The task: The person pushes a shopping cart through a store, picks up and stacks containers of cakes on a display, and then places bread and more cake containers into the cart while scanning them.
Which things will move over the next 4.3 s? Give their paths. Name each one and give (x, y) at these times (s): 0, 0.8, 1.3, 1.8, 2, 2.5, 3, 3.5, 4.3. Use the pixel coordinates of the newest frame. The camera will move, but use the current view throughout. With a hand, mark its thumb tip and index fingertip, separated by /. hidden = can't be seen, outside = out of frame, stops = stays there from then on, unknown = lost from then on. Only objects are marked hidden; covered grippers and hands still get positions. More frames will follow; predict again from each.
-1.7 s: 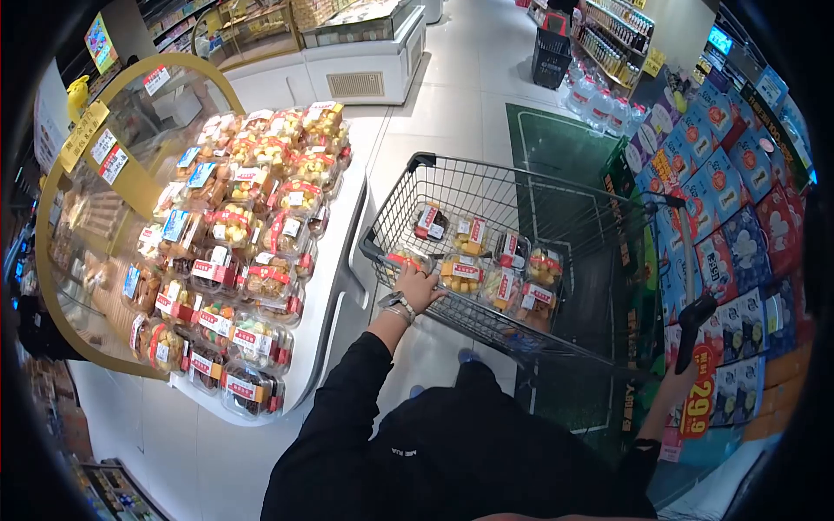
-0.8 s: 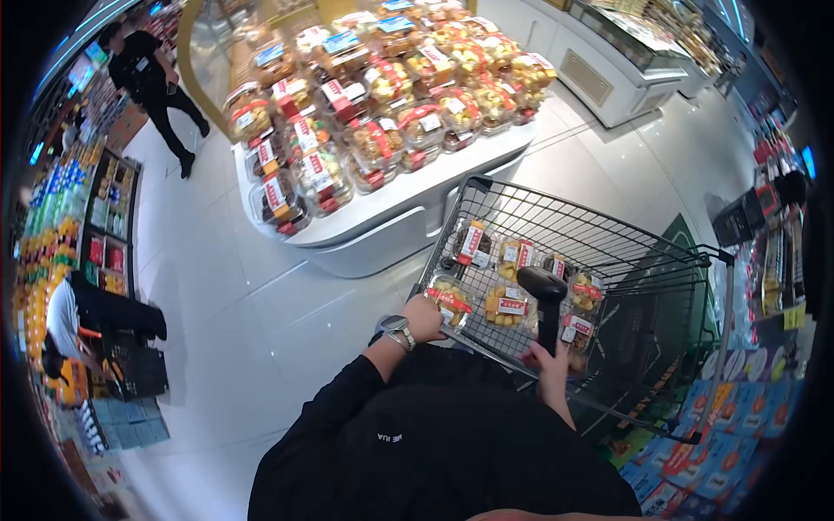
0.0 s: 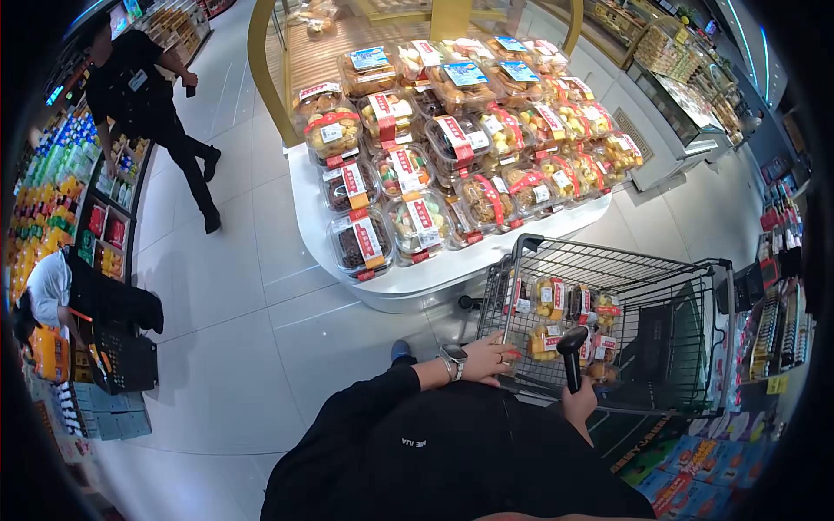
black handheld barcode scanner: (572, 352) (576, 338) (525, 190) (512, 179) (505, 181) (564, 273) (563, 277) (578, 305) (582, 349)
clear cake box with blue label: (465, 85) (465, 85) (465, 85) (465, 85) (465, 85) (463, 83) (457, 83) (558, 211) (552, 312)
left hand: (495, 385)/(512, 368) (362, 248)/(337, 221) (360, 250)/(336, 224) (359, 247)/(338, 219) (382, 205)/(366, 180) (451, 71)/(440, 80) (444, 71)/(440, 77) (543, 191)/(552, 201) (551, 294)/(550, 289)
right hand: (569, 386)/(580, 377) (567, 369)/(575, 367) (519, 243)/(522, 233) (489, 206)/(500, 200) (485, 213)/(496, 210) (532, 291)/(541, 288) (538, 296)/(548, 299) (556, 309)/(554, 309) (575, 348)/(560, 346)

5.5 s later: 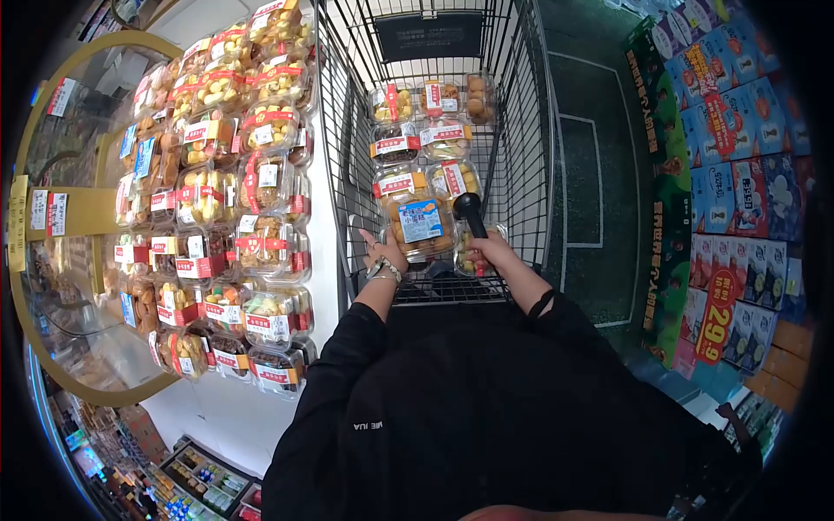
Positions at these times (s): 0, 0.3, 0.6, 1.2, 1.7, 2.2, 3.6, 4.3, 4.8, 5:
black handheld barcode scanner: (472, 216) (480, 206) (478, 206) (491, 218) (470, 216) (467, 213) (298, 245) (312, 235) (386, 200) (427, 185)
clear cake box with blue label: (422, 227) (429, 225) (432, 223) (445, 237) (451, 246) (442, 248) (427, 230) stops
clear box of dark pastries with red and white label: (201, 255) (201, 255) (201, 255) (201, 255) (201, 255) (201, 255) (205, 249) (224, 300) (355, 268) (385, 253)
left hand: (396, 247)/(387, 227) (407, 252)/(399, 230) (418, 253)/(401, 229) (435, 255)/(415, 239) (442, 270)/(418, 243) (443, 285)/(428, 266) (197, 266)/(205, 270) (204, 319)/(214, 299) (327, 294)/(301, 257) (359, 278)/(326, 236)
right hand: (469, 241)/(471, 243) (473, 232)/(475, 233) (468, 229)/(469, 232) (485, 248)/(485, 244) (473, 251)/(474, 246) (471, 246)/(472, 243) (316, 292)/(323, 275) (332, 260)/(327, 267) (396, 267)/(388, 237) (433, 247)/(419, 223)

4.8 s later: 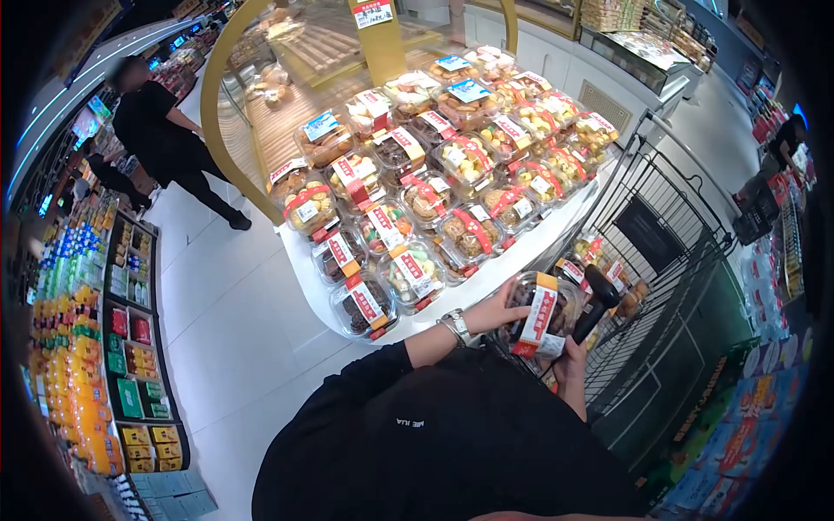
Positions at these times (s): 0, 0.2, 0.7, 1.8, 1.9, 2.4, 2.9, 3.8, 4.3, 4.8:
black handheld barcode scanner: (597, 300) (618, 314) (641, 348) (627, 345) (627, 346) (632, 348) (624, 343) (598, 295) (604, 298) (495, 260)
clear cake box with blue label: (558, 341) (558, 341) (558, 341) (550, 331) (553, 327) (598, 273) (610, 250) stops
clear box of dark pastries with red and white label: (541, 314) (565, 325) (607, 338) (594, 336) (595, 334) (602, 334) (596, 331) (570, 284) stops
left hand: (527, 309)/(518, 273) (559, 320)/(551, 281) (536, 345)/(520, 341) (548, 341)/(532, 325) (550, 341)/(534, 327) (590, 269)/(582, 281) (593, 271)/(587, 263) (530, 346)/(524, 345) (526, 342)/(532, 336) (308, 286)/(309, 277)
right hand: (565, 337)/(568, 319) (590, 347)/(588, 329) (625, 349)/(622, 351) (610, 348)/(609, 350) (608, 351)/(607, 352) (615, 353)/(613, 352) (608, 347)/(606, 348) (580, 294)/(581, 301) (586, 314)/(583, 312) (481, 308)/(484, 292)

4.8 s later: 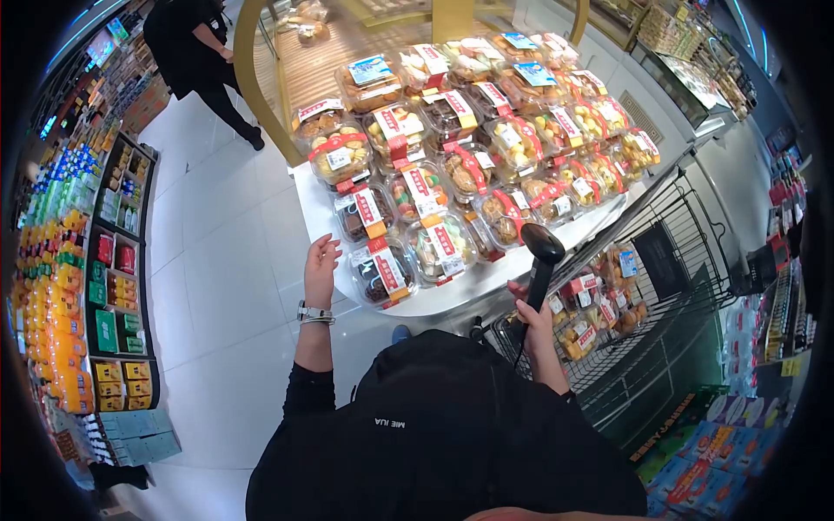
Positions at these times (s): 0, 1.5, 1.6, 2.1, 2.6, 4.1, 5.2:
black handheld barcode scanner: (542, 258) (458, 217) (462, 223) (617, 336) (644, 349) (587, 317) (535, 270)
clear box of yellow cookies with red band: (340, 155) (326, 168) (340, 184) (541, 325) (598, 335) (557, 307) hidden
left hand: (332, 246)/(333, 235) (290, 176)/(313, 172) (299, 189)/(327, 181) (522, 332)/(525, 282) (546, 353)/(534, 345) (535, 346)/(532, 342) (359, 82)/(348, 98)
right hand: (518, 304)/(523, 288) (444, 255)/(467, 231) (446, 262)/(469, 240) (570, 353)/(580, 345) (623, 348)/(622, 350) (562, 329)/(574, 329) (514, 306)/(538, 288)

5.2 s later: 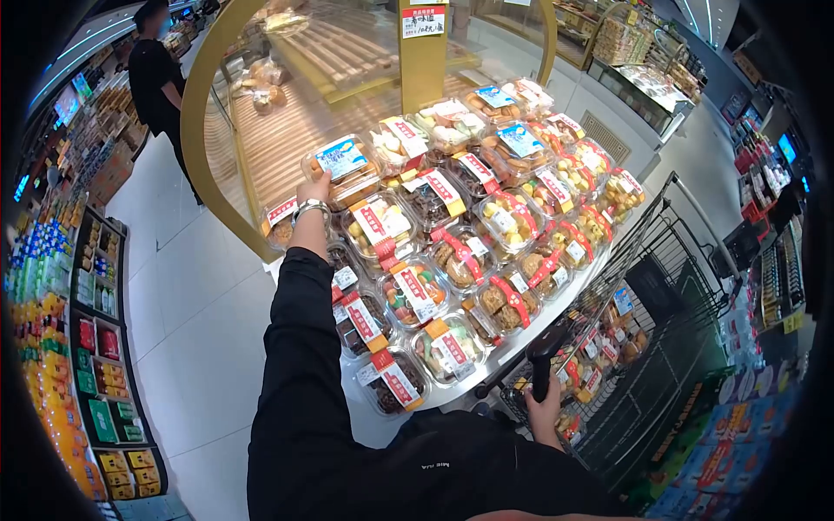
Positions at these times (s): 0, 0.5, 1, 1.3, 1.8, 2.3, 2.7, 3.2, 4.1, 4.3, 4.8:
black handheld barcode scanner: (543, 354) (546, 356) (642, 369) (665, 381) (646, 399) (626, 397) (622, 410) (609, 407) (554, 351) (466, 344) (467, 321)
clear cake box with blue label: (343, 169) (337, 170) (454, 255) (608, 382) (606, 404) (595, 393) (591, 403) (574, 412) (578, 397) stops
left hand: (329, 172)/(319, 190) (327, 165)/(324, 180) (409, 295)/(423, 267) (593, 414)/(578, 350) (593, 404)/(590, 388) (575, 402)/(571, 392) (571, 401)/(566, 395) (574, 401)/(566, 398) (475, 413)/(476, 399) (373, 413)/(365, 403) (436, 391)/(415, 347)
right hand: (528, 392)/(549, 372) (527, 390)/(550, 371) (604, 393)/(608, 384) (634, 408)/(638, 386) (629, 418)/(626, 403) (613, 400)/(610, 399) (609, 410)/(605, 410) (593, 415)/(593, 416) (533, 397)/(538, 368) (461, 392)/(471, 358) (463, 361)/(479, 335)

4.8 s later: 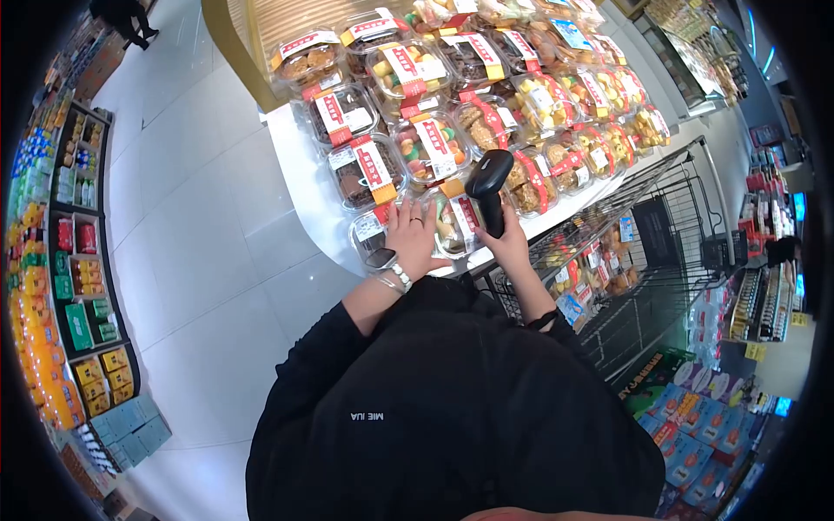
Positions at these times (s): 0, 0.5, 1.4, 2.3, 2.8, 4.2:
wire shopping cart: (612, 254) (612, 254) (612, 254) (612, 254) (612, 254) (650, 334)
black handheld barcode scanner: (489, 186) (497, 189) (643, 324) (622, 333) (614, 342) (630, 362)
clear box of pastel sweets with red and white label: (450, 221) (457, 222) (501, 265) (545, 272) (536, 255) (545, 274)
left hand: (444, 258)/(431, 201) (445, 254)/(437, 193) (533, 331)/(567, 268) (606, 282)/(599, 279) (594, 273)/(581, 271) (550, 373)/(558, 367)
right hand: (477, 230)/(498, 206) (482, 235)/(503, 213) (591, 333)/(618, 308) (608, 337)/(606, 338) (602, 357)/(604, 351) (614, 390)/(624, 381)

